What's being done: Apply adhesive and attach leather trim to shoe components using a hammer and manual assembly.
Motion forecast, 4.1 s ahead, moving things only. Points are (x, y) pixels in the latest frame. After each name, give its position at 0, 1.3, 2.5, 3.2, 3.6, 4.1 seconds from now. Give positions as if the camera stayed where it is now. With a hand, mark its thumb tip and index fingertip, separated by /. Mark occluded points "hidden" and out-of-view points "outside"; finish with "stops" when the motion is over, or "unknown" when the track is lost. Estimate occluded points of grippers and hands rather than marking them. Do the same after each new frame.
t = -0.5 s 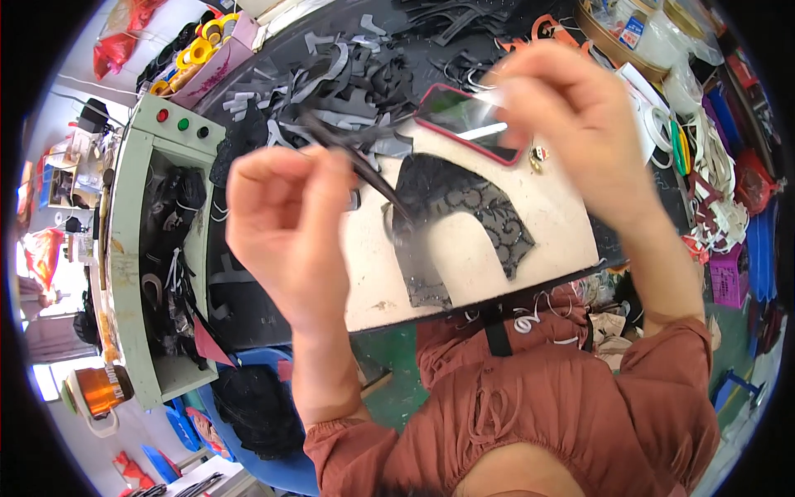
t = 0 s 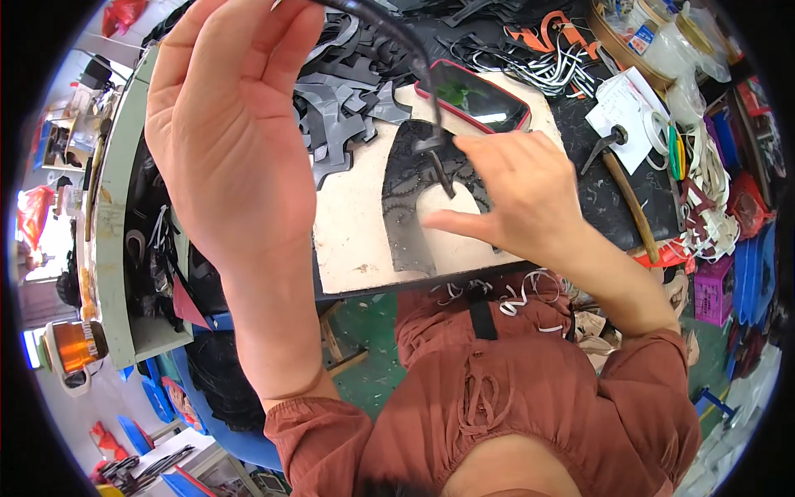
black leather trim strip: (420, 62) (444, 154) (449, 204) (454, 215) (447, 213) (445, 214)
black beaded mesh shoe upper: (410, 168) (410, 168) (409, 195) (413, 200) stops
left hand: (207, 25)/outside (393, 236)/(393, 211) (414, 242)/(419, 223) (429, 270)/(435, 268) (432, 272)/(439, 262) (463, 276)/(450, 253)
right hand: (452, 189)/(476, 161) (447, 190)/(440, 179) (456, 241)/(465, 235) (484, 243)/(477, 215) (482, 251)/(487, 243) (479, 246)/(488, 240)

